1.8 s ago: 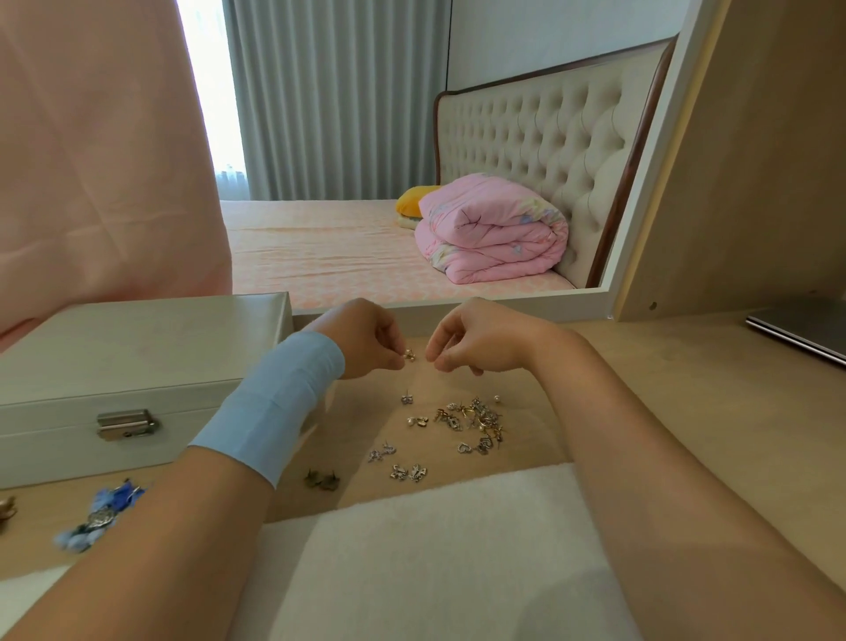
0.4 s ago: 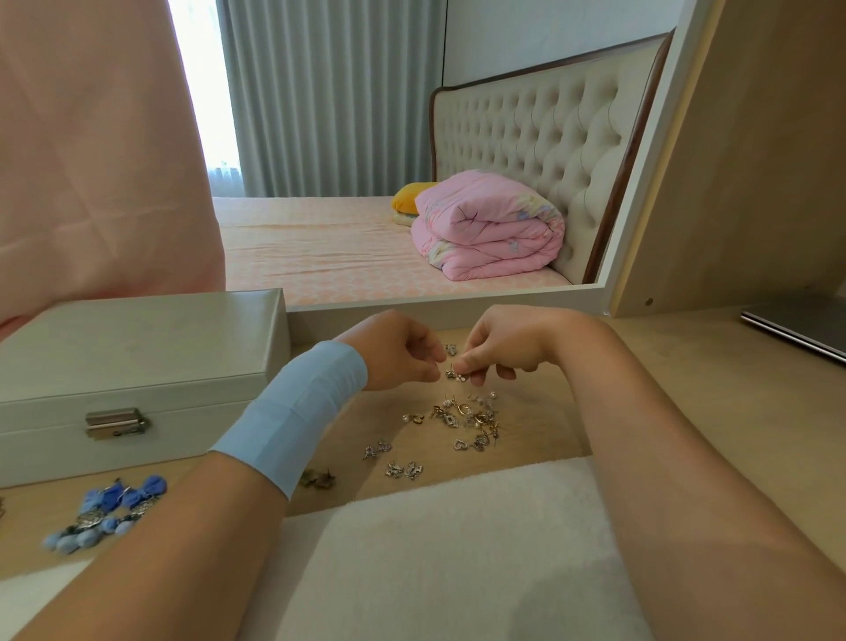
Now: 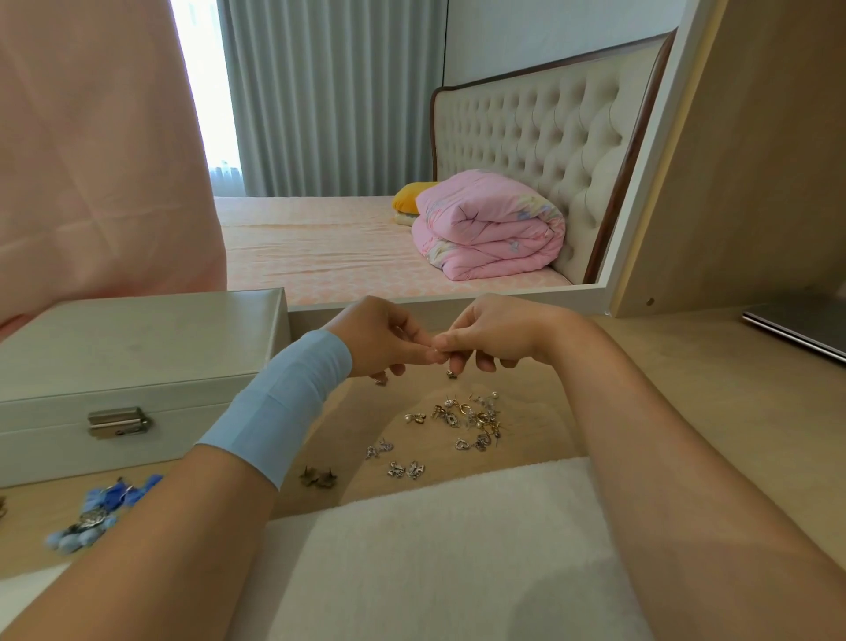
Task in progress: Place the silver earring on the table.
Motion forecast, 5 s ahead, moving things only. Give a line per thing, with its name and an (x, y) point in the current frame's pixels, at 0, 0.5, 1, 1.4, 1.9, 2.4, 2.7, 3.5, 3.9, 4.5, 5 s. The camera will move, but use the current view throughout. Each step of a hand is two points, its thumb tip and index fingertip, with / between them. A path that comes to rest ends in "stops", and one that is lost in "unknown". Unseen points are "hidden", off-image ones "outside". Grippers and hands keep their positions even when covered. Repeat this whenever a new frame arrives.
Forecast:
pearl and gold drop earring: hidden hidden (459, 407) (426, 323) (391, 329) (405, 343) (400, 321) (393, 334) (410, 348) (403, 352) (371, 414)
silver stud earring: (438, 349) (381, 381) stops
left hand: (439, 356)/(428, 350) (376, 381)/(376, 379) (374, 352)/(384, 347) (431, 336)/(423, 321) (390, 329)/(398, 328) (405, 334)/(402, 332) (404, 322)/(394, 314) (396, 321)/(402, 321) (408, 338)/(423, 342) (395, 331)/(399, 336) (379, 401)/(383, 390)
right hand: (434, 342)/(439, 361) (461, 415)/(459, 406) (457, 402)/(462, 399) (428, 324)/(432, 333) (483, 404)/(471, 394) (464, 387)/(459, 383) (403, 326)/(406, 323) (451, 343)/(446, 344) (457, 356)/(443, 354) (409, 335)/(408, 329) (430, 370)/(420, 356)

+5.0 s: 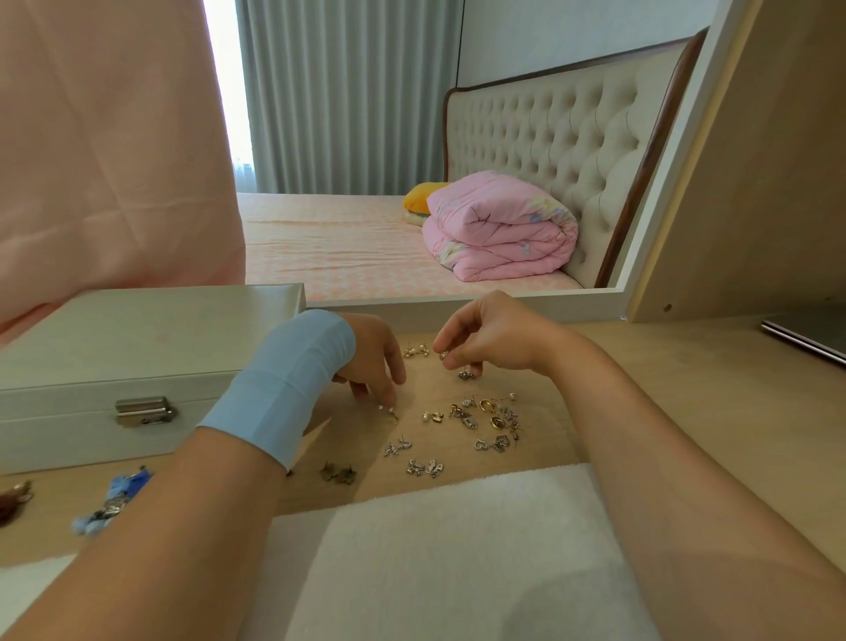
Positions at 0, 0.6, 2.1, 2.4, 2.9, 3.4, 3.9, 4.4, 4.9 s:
gold clip earring: (438, 418) (438, 418) (438, 418) (438, 418) (437, 419) (406, 365) (431, 396) (413, 397) (429, 395)
left hand: (397, 399)/(401, 388) (430, 333)/(427, 325) (419, 376)/(425, 361) (409, 369)/(420, 358) (445, 420)/(443, 412) (408, 364)/(409, 357) (434, 393)/(434, 390) (415, 394)/(418, 385) (425, 389)/(424, 387)
right hand: (449, 369)/(439, 355) (430, 346)/(427, 334) (435, 376)/(429, 377) (433, 364)/(425, 358) (452, 400)/(451, 397) (446, 363)/(445, 374) (449, 360)/(441, 354) (434, 394)/(421, 378) (457, 370)/(441, 356)

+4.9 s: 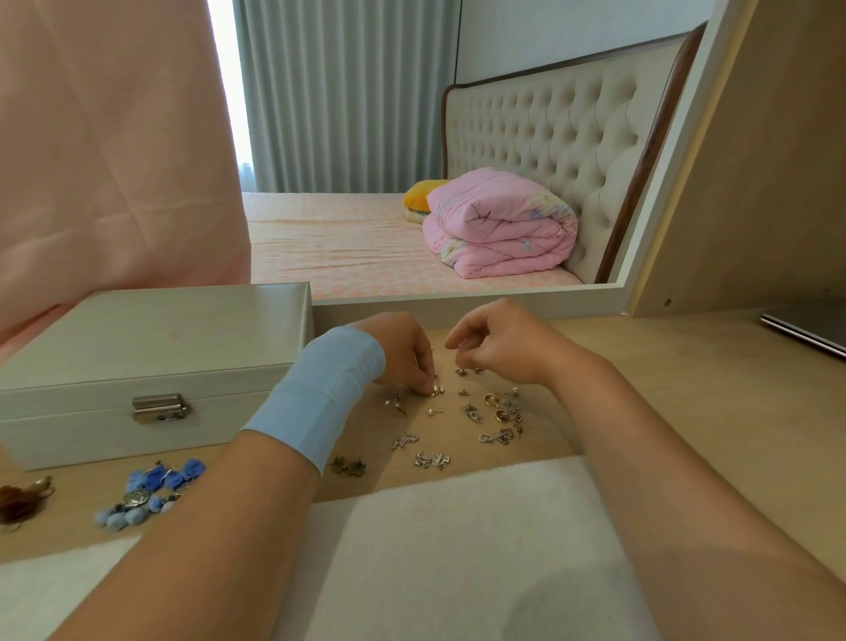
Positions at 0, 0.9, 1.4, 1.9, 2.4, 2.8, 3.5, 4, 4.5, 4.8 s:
left hand: (430, 384)/(430, 383) (470, 353)/(459, 331) (454, 353)/(450, 352) (457, 353)/(451, 353) (472, 376)/(475, 363) (474, 374)/(477, 368) (458, 302)/(459, 311) (464, 319)/(465, 319) (480, 341)/(472, 332) (485, 338)/(472, 329)
right hand: (461, 365)/(446, 352) (456, 332)/(464, 342) (516, 415)/(512, 403) (509, 413)/(509, 412) (516, 414)/(510, 409) (508, 422)/(512, 413) (462, 298)/(462, 304) (488, 330)/(488, 329) (486, 316)/(482, 318) (474, 335)/(478, 337)

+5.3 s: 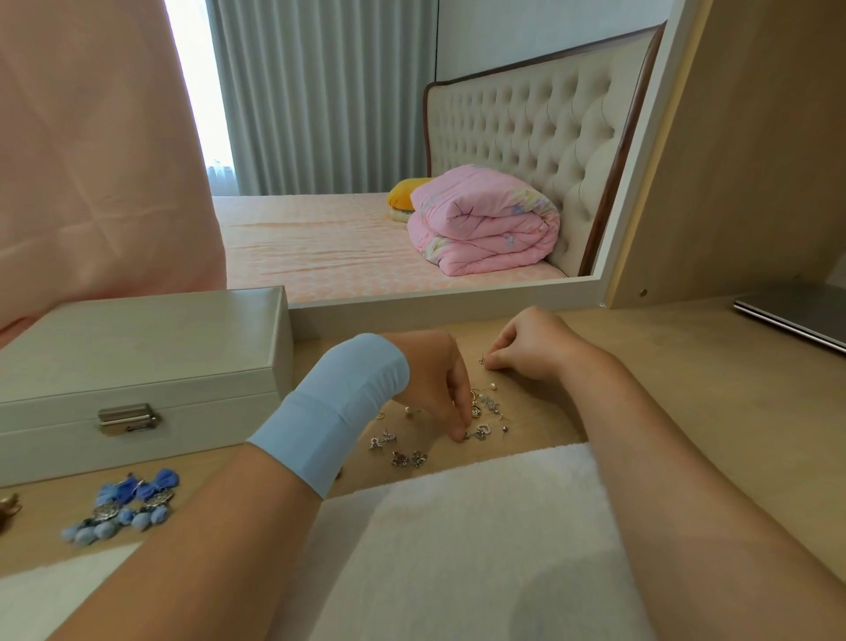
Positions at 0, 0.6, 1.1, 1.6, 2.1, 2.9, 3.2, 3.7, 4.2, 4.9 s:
left hand: (471, 433)/(473, 421) (455, 404)/(456, 398) (478, 429)/(481, 418) (469, 411)/(482, 399) (464, 411)/(476, 404) (512, 424)/(498, 420) (492, 388)/(485, 394) (466, 375)/(464, 383) (475, 371)/(471, 378) (457, 366)/(467, 367)
right hand: (482, 364)/(487, 366) (472, 436)/(489, 394) (486, 408)/(483, 411) (509, 424)/(492, 427) (512, 424)/(502, 418) (505, 396)/(499, 399) (496, 395)/(494, 399) (489, 395)/(504, 405) (484, 381)/(491, 393) (500, 437)/(502, 441)

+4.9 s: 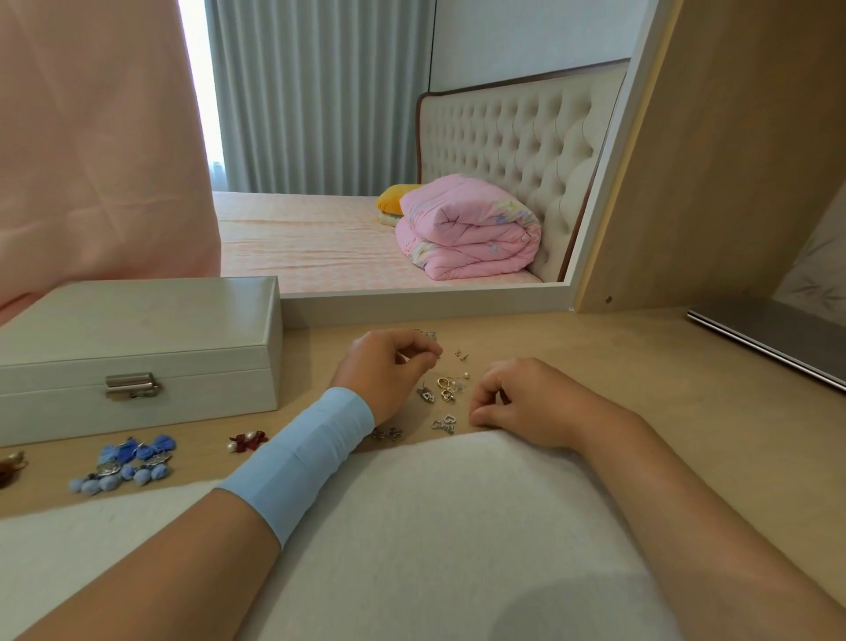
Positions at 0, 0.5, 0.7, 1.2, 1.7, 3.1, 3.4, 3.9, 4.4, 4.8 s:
pearl stud earring: (467, 375) (467, 375) (467, 375) (467, 375) (467, 375) (467, 375) (467, 375) (460, 379) (441, 332) (449, 331)
pearl stud earring: hidden hidden (388, 393) (388, 393) (388, 393) (388, 393) (388, 393) (391, 395) (434, 340) (447, 345)
left hand: (433, 353)/(442, 354) (433, 343)/(436, 345) (434, 333)/(434, 329) (488, 365)/(492, 367) (499, 375)/(501, 367) (418, 333)/(407, 325) (386, 356)/(392, 351) (391, 389)/(397, 386) (433, 341)/(436, 340) (445, 340)/(448, 340)
right hand: (469, 418)/(471, 421) (478, 395)/(474, 398) (494, 357)/(482, 355) (506, 375)/(499, 374) (511, 383)/(504, 344) (412, 316)/(413, 328) (443, 358)/(429, 358) (462, 380)/(452, 374) (447, 342)/(439, 332) (446, 354)/(445, 346)

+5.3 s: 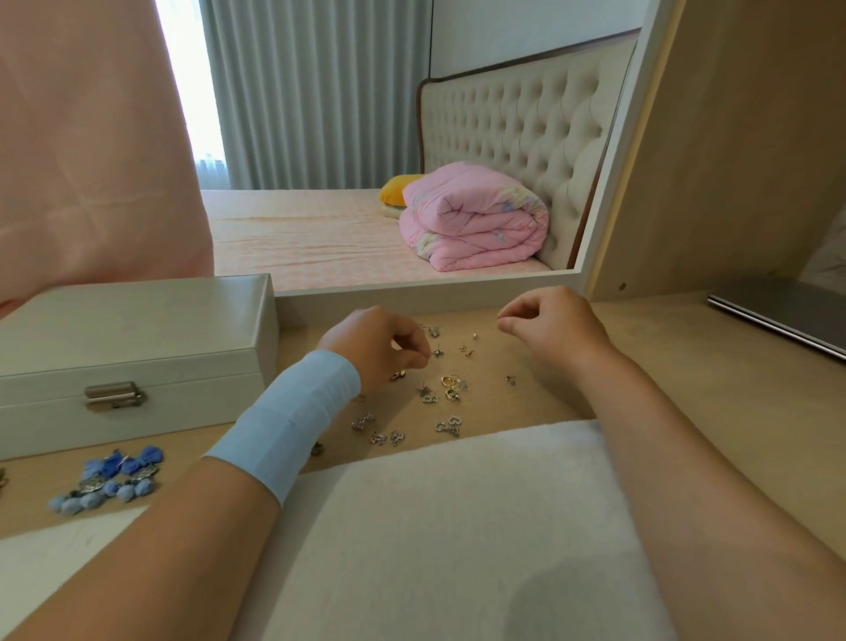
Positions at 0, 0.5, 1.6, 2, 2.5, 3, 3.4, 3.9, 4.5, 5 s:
gold hoop earring: (448, 382) (448, 382) (445, 379) (456, 362) (489, 404) stops
gold hoop earring: (452, 395) (452, 395) (452, 395) (452, 395) (455, 397) (424, 353) (412, 355) (398, 346) (406, 340) (426, 341)
left hand: (424, 357)/(427, 356) (436, 320)/(437, 323) (399, 369)/(406, 368) (419, 402)/(420, 402) (459, 388)/(458, 380) (423, 354)/(421, 351) (411, 353)/(418, 355) (395, 342)/(403, 345) (408, 342)/(413, 340) (425, 343)/(429, 340)
right hand: (500, 319)/(498, 320) (479, 329)/(473, 323) (443, 380)/(433, 375) (457, 362)/(452, 357) (486, 404)/(479, 394) (451, 382)/(441, 375) (450, 379)/(448, 390) (436, 377)/(437, 390) (430, 375)/(420, 362) (430, 355)/(432, 344)

